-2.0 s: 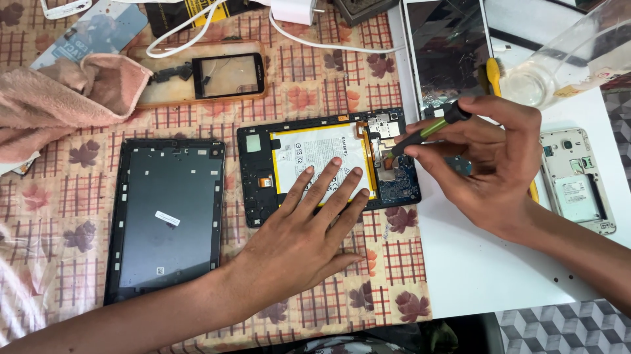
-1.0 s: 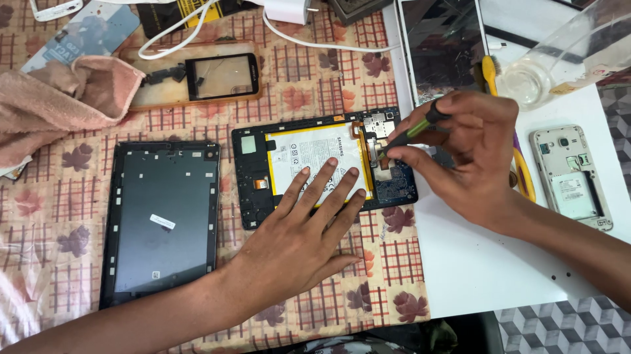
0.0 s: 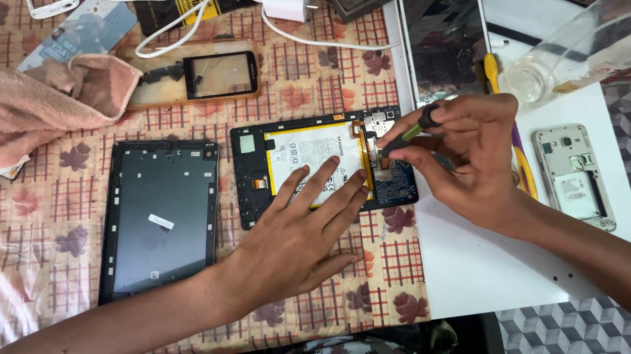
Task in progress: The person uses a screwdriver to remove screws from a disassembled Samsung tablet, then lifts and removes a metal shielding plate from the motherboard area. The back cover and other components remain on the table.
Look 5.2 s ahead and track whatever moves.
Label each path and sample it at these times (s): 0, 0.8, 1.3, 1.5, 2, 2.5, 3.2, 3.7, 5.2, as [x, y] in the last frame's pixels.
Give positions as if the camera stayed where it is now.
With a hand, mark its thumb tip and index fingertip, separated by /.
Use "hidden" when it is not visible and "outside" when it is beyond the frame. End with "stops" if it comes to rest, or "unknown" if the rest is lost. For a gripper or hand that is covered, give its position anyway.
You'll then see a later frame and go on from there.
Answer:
green and black screwdriver: [410, 134] [404, 138] [415, 129] [417, 126] [414, 130] [412, 136] [411, 143] [420, 121] [433, 126]
left hand: [356, 261]/[359, 196] [355, 263]/[359, 197] [358, 264]/[360, 196] [357, 261]/[360, 193] [356, 261]/[361, 193] [358, 263]/[360, 195] [361, 263]/[362, 196] [360, 262]/[364, 195] [335, 232]/[359, 187]
right hand: [404, 153]/[441, 114] [403, 166]/[432, 124] [409, 150]/[450, 108] [417, 141]/[444, 98] [414, 152]/[446, 110] [400, 165]/[444, 120] [412, 161]/[444, 131] [420, 140]/[456, 95] [436, 142]/[458, 81]

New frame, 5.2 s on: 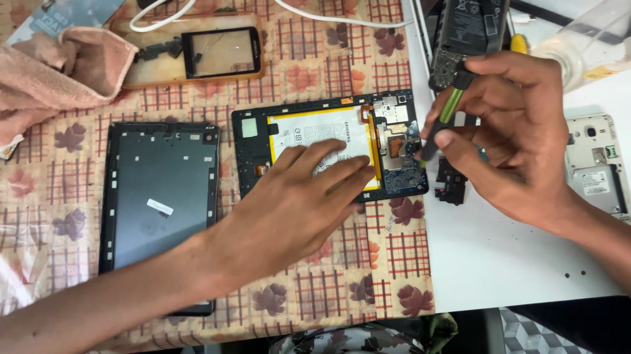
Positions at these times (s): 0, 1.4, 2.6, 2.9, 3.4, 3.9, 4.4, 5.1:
green and black screwdriver: [447, 112] [451, 116] [439, 121] [469, 110] [453, 122] [474, 102] [474, 96] [460, 94]
left hand: [339, 220]/[365, 175] [352, 90]/[354, 97] [330, 54]/[334, 44] [321, 157]/[353, 143] [332, 202]/[358, 182] [336, 204]/[365, 180] [334, 207]/[364, 181] [342, 210]/[371, 181]
right hand: [449, 129]/[478, 64] [451, 131]/[479, 64] [442, 140]/[461, 77] [464, 125]/[512, 70] [442, 144]/[499, 90] [452, 121]/[516, 84] [458, 115]/[521, 72] [458, 119]/[494, 74]

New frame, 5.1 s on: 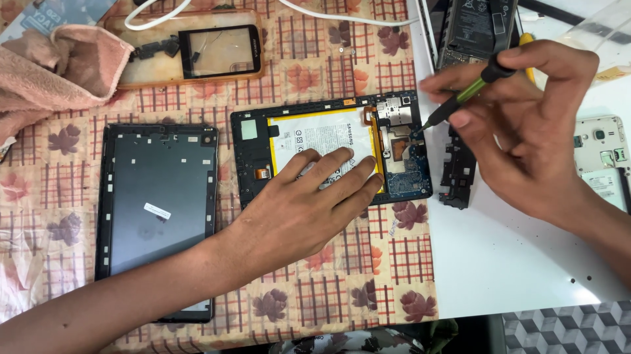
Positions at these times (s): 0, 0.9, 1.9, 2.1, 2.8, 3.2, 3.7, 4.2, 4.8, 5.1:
green and black screwdriver: [465, 94] [465, 100] [467, 94] [469, 87] [519, 75] [550, 70] [539, 73] [561, 67] [528, 79] [526, 82]
left hand: [343, 211]/[372, 182] [341, 212]/[374, 183] [341, 215]/[375, 181] [340, 215]/[374, 181] [354, 172]/[390, 149] [390, 130]/[398, 131] [407, 120]/[416, 109] [396, 34]/[378, 36] [349, 34]/[346, 28] [347, 36]/[350, 24]
right hand: [462, 120]/[501, 75] [469, 111]/[510, 73] [462, 112]/[516, 62] [467, 115]/[514, 62] [491, 93]/[548, 43] [508, 88]/[562, 52] [502, 91]/[541, 57] [533, 88]/[554, 62] [496, 95]/[576, 42] [498, 102]/[592, 44]

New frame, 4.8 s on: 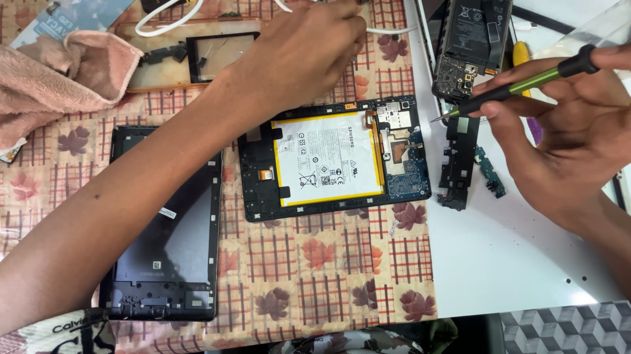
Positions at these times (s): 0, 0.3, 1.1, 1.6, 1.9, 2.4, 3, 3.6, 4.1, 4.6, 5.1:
green and black screwdriver: [523, 86] [520, 88] [488, 129] [471, 148] [471, 146] [467, 150] [466, 151] [473, 167] [462, 156] [471, 164] [479, 167]
left hand: [350, 42]/[347, 36] [348, 43]/[351, 32] [360, 222]/[380, 184] [356, 220]/[376, 184] [356, 220]/[378, 184] [356, 219]/[378, 183] [356, 220]/[377, 183] [356, 218]/[376, 181] [357, 219]/[379, 183] [356, 227]/[395, 205] [358, 223]/[395, 203]
right hand: [492, 100]/[566, 50] [494, 107]/[581, 53] [472, 140]/[529, 81] [461, 165]/[510, 112] [464, 159]/[511, 107] [464, 169]/[500, 117] [473, 166]/[502, 119] [487, 168]/[501, 142] [481, 162]/[483, 127] [471, 179]/[475, 135] [468, 187]/[503, 146]

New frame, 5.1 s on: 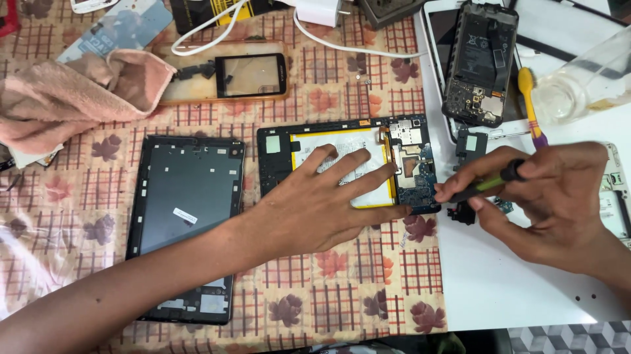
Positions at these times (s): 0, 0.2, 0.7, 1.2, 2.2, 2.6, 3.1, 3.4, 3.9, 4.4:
green and black screwdriver: [486, 184] [489, 177] [481, 174] [483, 180] [456, 196] [519, 165] [518, 167] [524, 166] [525, 155] [515, 154]
left hand: [366, 235]/[403, 217] [366, 233]/[404, 214] [363, 235]/[401, 214] [365, 236]/[402, 213] [386, 256]/[383, 238] [364, 232]/[371, 223] [337, 224]/[369, 218] [338, 155]/[337, 154] [346, 78]/[343, 72] [348, 72]/[343, 66]
right hand: [476, 203]/[509, 164] [472, 199]/[523, 156] [488, 194]/[520, 153] [487, 201]/[516, 163] [453, 211]/[500, 166] [494, 179]/[517, 140] [492, 179]/[517, 141] [500, 179]/[509, 151] [501, 170]/[527, 128] [497, 169]/[575, 124]

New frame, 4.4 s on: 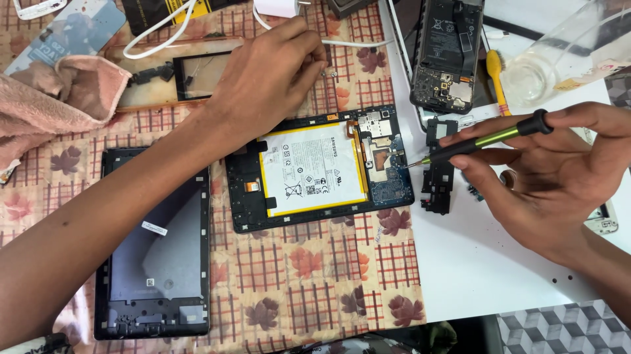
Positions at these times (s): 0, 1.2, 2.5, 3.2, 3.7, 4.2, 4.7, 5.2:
green and black screwdriver: [487, 140] [479, 135] [479, 137] [476, 137] [467, 130] [452, 135] [444, 120] [449, 130]
opened Samsung tablet with white battery: [318, 168] [318, 167] [319, 193] stops
left hand: [319, 65]/[314, 59] [319, 234]/[349, 207] [326, 263]/[316, 166] stops
right hand: [472, 156]/[541, 106] [466, 151]/[533, 113] [467, 149]/[527, 96] [464, 146]/[524, 109] [459, 150]/[517, 110] [452, 146]/[491, 109] [437, 143]/[476, 95] [439, 151]/[489, 103]

